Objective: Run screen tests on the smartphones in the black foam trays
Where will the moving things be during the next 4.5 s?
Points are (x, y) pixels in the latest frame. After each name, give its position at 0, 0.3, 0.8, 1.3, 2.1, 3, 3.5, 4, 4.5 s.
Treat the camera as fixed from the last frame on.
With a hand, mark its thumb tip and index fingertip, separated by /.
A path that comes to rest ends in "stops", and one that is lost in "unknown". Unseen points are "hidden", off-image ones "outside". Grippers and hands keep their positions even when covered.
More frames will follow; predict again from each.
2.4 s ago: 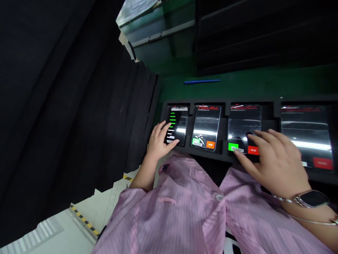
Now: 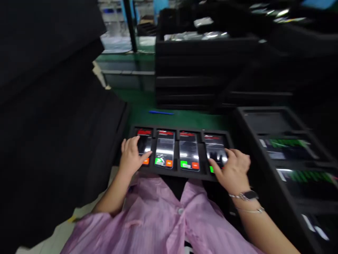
left hand: (149, 151)/(138, 137) (151, 155)/(146, 148) (162, 176)/(159, 163) (140, 171)/(132, 157) (149, 166)/(145, 155) (165, 163)/(160, 151) (164, 160)/(161, 150) (141, 159)/(136, 148) (143, 159)/(137, 146)
right hand: (209, 160)/(225, 148) (209, 163)/(214, 155) (183, 182)/(189, 165) (208, 184)/(229, 166) (203, 178)/(207, 164) (185, 173)/(188, 160) (182, 172)/(186, 157) (210, 178)/(215, 162) (220, 171)/(226, 157)

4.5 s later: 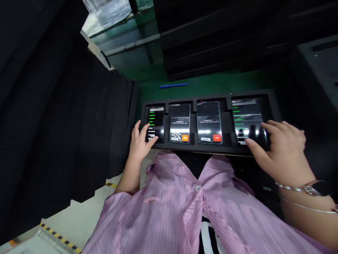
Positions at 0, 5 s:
right hand: (248, 141)/(260, 124) (235, 129)/(246, 107)

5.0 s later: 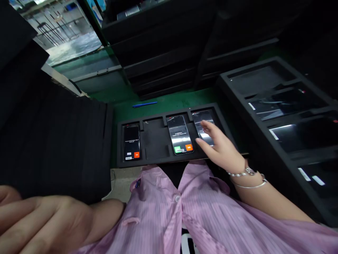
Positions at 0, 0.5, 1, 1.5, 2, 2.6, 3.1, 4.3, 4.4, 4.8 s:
right hand: (197, 141)/(200, 122) (222, 151)/(218, 140) (188, 164)/(181, 154) (188, 163)/(188, 141) (202, 158)/(216, 140) (199, 155)/(215, 139) (201, 156)/(207, 144) (196, 159)/(199, 143) (202, 158)/(208, 141) (207, 137)/(212, 119)

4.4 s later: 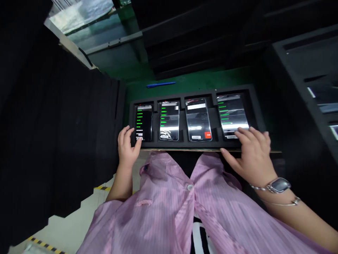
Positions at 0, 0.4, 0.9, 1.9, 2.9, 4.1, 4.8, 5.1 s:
left hand: (140, 138)/(135, 129) (142, 135)/(139, 127) (155, 91)/(151, 97) (144, 91)/(144, 88) (166, 133)/(161, 123) (142, 134)/(136, 124) (143, 133)/(135, 122) (140, 136)/(127, 124)
right hand: (220, 148)/(231, 130) (234, 125)/(246, 104) (211, 84)/(215, 91) (261, 112)/(257, 108) (201, 128)/(204, 120) (239, 138)/(246, 119) (235, 136)/(237, 127) (241, 135)/(253, 123)

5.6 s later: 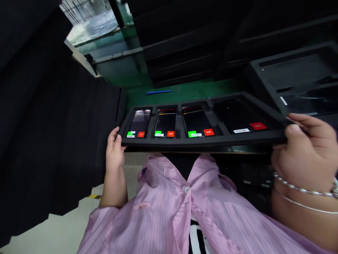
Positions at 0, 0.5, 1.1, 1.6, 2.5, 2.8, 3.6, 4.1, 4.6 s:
smartphone with wrinkled screen film: (166, 123) (165, 121) (168, 122) (175, 120) (170, 126) stops
left hand: (119, 134)/(118, 128) (126, 145)/(120, 129) (119, 144)/(114, 133) (116, 159)/(104, 151) (144, 149)/(142, 141) (166, 154)/(163, 140) (168, 150)/(163, 136) (161, 148)/(157, 135) (158, 145)/(148, 130)
right hand: (282, 129)/(289, 119) (263, 146)/(276, 124) (250, 141)/(255, 130) (258, 145)/(263, 132) unknown

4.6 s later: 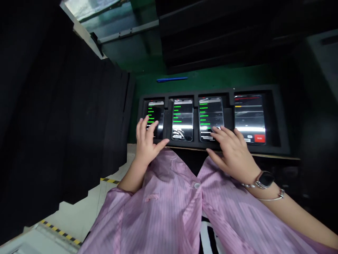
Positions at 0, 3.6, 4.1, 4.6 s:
left hand: (168, 139)/(158, 122) (119, 134)/(116, 121) (140, 141)/(138, 128) (147, 133)/(144, 120)

